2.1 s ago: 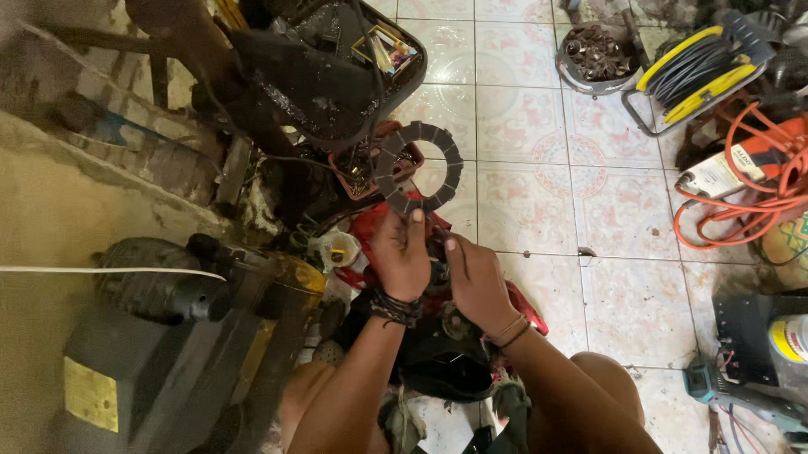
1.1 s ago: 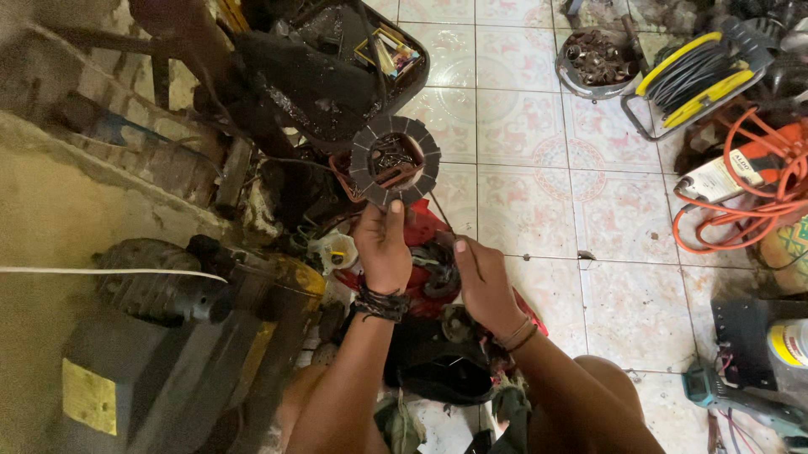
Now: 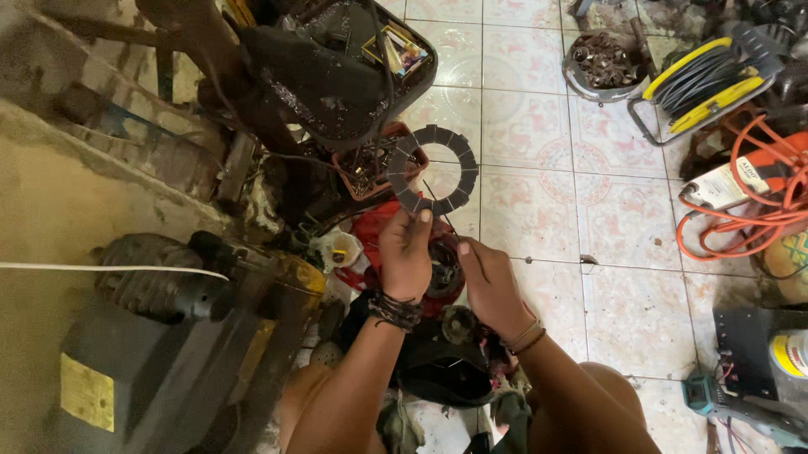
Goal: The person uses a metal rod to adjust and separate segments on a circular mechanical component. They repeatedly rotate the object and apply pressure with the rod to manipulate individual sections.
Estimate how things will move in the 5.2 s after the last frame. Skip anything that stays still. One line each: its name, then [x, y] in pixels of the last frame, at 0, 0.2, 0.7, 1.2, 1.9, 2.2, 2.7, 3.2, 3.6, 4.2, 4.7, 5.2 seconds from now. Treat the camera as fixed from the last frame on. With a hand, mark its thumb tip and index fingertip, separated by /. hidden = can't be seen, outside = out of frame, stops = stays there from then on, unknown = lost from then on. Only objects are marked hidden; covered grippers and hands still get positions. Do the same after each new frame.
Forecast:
dark segmented clutch plate ring: [432, 170] [434, 173] [458, 186] [446, 179] [455, 187] [437, 176] [439, 173] [430, 171] [435, 174] [426, 174] [455, 187] [443, 180]
thin flat metal rod (hacksaw blade): [446, 217] [443, 218] [453, 208] [445, 212] [451, 210] [446, 230] [464, 214] [444, 221] [443, 219] [440, 219] [452, 206] [446, 212]
left hand: [421, 212]/[435, 225] [423, 213]/[434, 230] [443, 229]/[445, 244] [433, 220]/[442, 233] [444, 230]/[449, 237] [426, 219]/[440, 221] [428, 216]/[445, 217] [424, 212]/[436, 207] [425, 217]/[437, 224] [422, 221]/[427, 216] [442, 228]/[445, 239] [432, 223]/[441, 233]
right hand: [470, 241]/[450, 261] [470, 242]/[449, 263] [473, 239]/[460, 270] [469, 239]/[451, 271] [472, 238]/[459, 271] [471, 244]/[448, 268] [485, 241]/[453, 251] [471, 245]/[446, 258] [467, 243]/[460, 280] [468, 241]/[454, 277] [474, 233]/[458, 271] [470, 240]/[448, 268]

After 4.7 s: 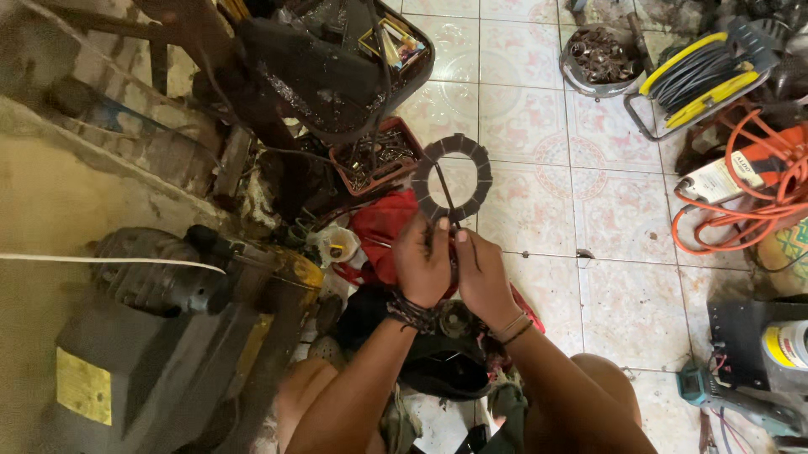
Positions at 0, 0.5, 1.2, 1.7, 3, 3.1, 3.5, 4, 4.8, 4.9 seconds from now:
dark segmented clutch plate ring: [452, 179] [440, 172] [407, 154] [474, 194] [434, 172] [436, 173] [430, 171] [425, 172] [397, 163] [397, 163]
thin flat metal rod (hacksaw blade): [448, 198] [443, 205] [471, 193] [530, 184] [442, 208] [441, 208] [442, 214] [443, 220] stops
left hand: [439, 220]/[441, 231] [428, 215]/[437, 225] [398, 188]/[416, 207] [443, 214]/[454, 215] [416, 202]/[430, 203] [414, 207]/[426, 207] [402, 210]/[415, 210] [399, 203]/[410, 221] [372, 201]/[389, 213] [375, 198]/[389, 208]
right hand: [471, 225]/[454, 263] [467, 232]/[444, 260] [480, 225]/[459, 212] [503, 209]/[483, 219] [471, 228]/[459, 263] [472, 228]/[461, 263] [468, 228]/[457, 262] [463, 235]/[457, 265] [460, 237]/[447, 261] [458, 237]/[455, 267]

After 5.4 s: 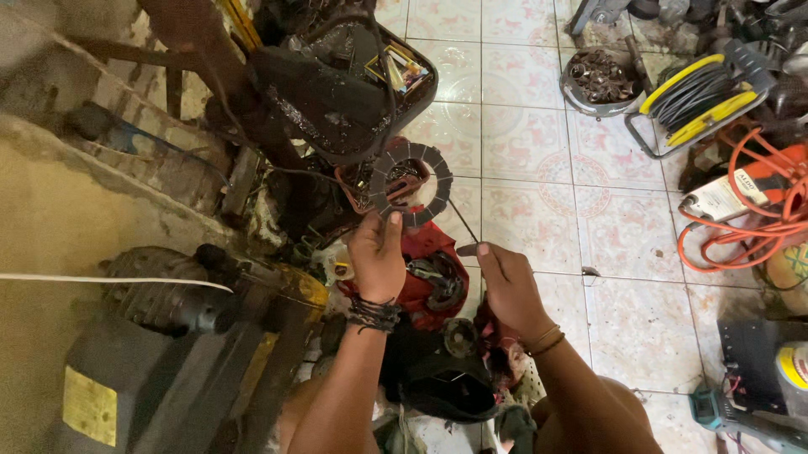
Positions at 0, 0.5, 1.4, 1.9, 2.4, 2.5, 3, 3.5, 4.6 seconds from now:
dark segmented clutch plate ring: [410, 184] [439, 192] [429, 190] [459, 206] [385, 178] [398, 181] [441, 194] [436, 193] [446, 197]
thin flat metal rod (hacksaw blade): [465, 224] [454, 227] [448, 238] [453, 226] [450, 222] [450, 231] [454, 227] [455, 224] [449, 229]
left hand: [387, 213]/[403, 234] [404, 223]/[419, 221] [410, 212]/[428, 213] [434, 233]/[445, 242] [362, 213]/[379, 227] [372, 214]/[383, 236] [414, 223]/[428, 233] [417, 224]/[429, 228] [417, 232]/[429, 234]
right hand: [485, 244]/[467, 273] [477, 251]/[466, 280] [474, 252]/[462, 285] [476, 245]/[467, 284] [476, 248]/[456, 263] [474, 251]/[451, 261] [480, 250]/[455, 261] [478, 248]/[459, 281] [475, 253]/[459, 276]

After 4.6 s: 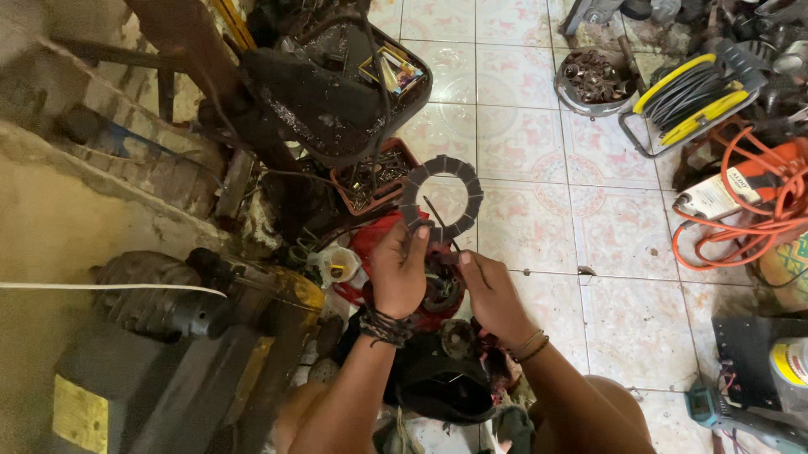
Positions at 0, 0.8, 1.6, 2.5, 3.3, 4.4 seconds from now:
dark segmented clutch plate ring: [441, 198] [428, 195] [437, 194] [429, 191] [431, 195] [386, 179]
thin flat metal rod (hacksaw blade): [444, 230] [447, 241] [450, 224] [440, 230] [442, 241] [434, 245]
left hand: [412, 233]/[424, 235] [409, 228]/[420, 235] [402, 222]/[419, 218] [405, 224]/[421, 226] [406, 229]/[419, 232] [367, 219]/[381, 222]
right hand: [471, 254]/[454, 276] [467, 253]/[454, 278] [476, 250]/[447, 261] [468, 250]/[455, 288] [465, 250]/[456, 286] [459, 257]/[449, 275]

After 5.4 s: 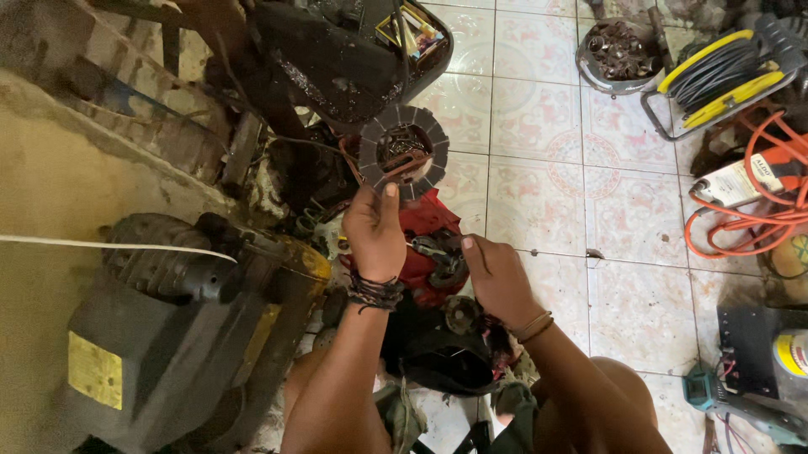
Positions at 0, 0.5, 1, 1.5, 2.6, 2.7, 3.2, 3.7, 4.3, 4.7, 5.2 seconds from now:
dark segmented clutch plate ring: [403, 151] [416, 154] [376, 142] [396, 145] [430, 167] [426, 165] [367, 146] [420, 156] [493, 183] [486, 183] [455, 165]
thin flat metal rod (hacksaw blade): [449, 221] [449, 217] [448, 229] [451, 207] [461, 196] [458, 199] [436, 221] [504, 185] [551, 177] [542, 178] [459, 199]
left hand: [385, 188]/[398, 187] [394, 188]/[408, 203] [357, 190]/[373, 199] [390, 183]/[405, 199] [429, 205]/[439, 206] [419, 207]/[428, 212] [373, 187]/[382, 185] [394, 184]/[410, 171] [467, 217]/[468, 232] [472, 214]/[474, 235] [436, 203]/[444, 220]
right hand: [473, 233]/[465, 261] [468, 232]/[469, 263] [470, 236]/[471, 270] [479, 229]/[457, 265] [482, 222]/[473, 263] [479, 223]/[464, 264] [456, 237]/[455, 280] [495, 214]/[466, 210] [517, 210]/[494, 212] [513, 208]/[487, 210] [492, 226]/[466, 239]

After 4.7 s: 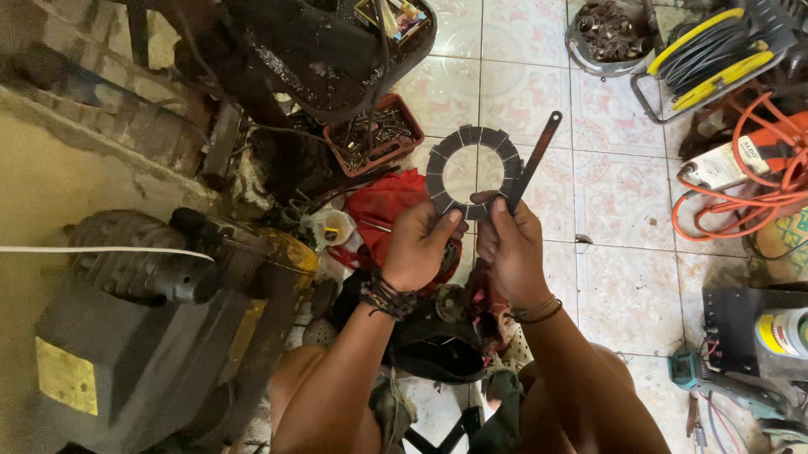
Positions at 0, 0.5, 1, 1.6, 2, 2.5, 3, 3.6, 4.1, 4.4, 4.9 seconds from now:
dark segmented clutch plate ring: [473, 173] [440, 154] [430, 148] [444, 160] [370, 132] [371, 131] [374, 137] [410, 158] [374, 147] [382, 152] [359, 141]
thin flat metal rod (hacksaw blade): [530, 166] [446, 189] [446, 200] [443, 195] [439, 206] [437, 199] [437, 204] [443, 190] [433, 209] [434, 206] [428, 205]
left hand: [459, 205]/[461, 226] [421, 194]/[430, 212] [414, 196]/[421, 205] [428, 198]/[430, 216] [366, 182]/[376, 187] [376, 187]/[384, 186] [383, 195]/[391, 202] [417, 205]/[425, 216] [394, 200]/[402, 208] [395, 196]/[407, 208] [372, 193]/[384, 199]
right hand: [501, 199]/[474, 200] [480, 216]/[454, 230] [473, 221]/[455, 244] [472, 218]/[464, 255] [463, 224]/[464, 253] [464, 229]/[444, 247] [464, 226]/[443, 251] [465, 217]/[449, 252] [455, 232]/[430, 236] [454, 225]/[436, 255] [457, 232]/[438, 223]

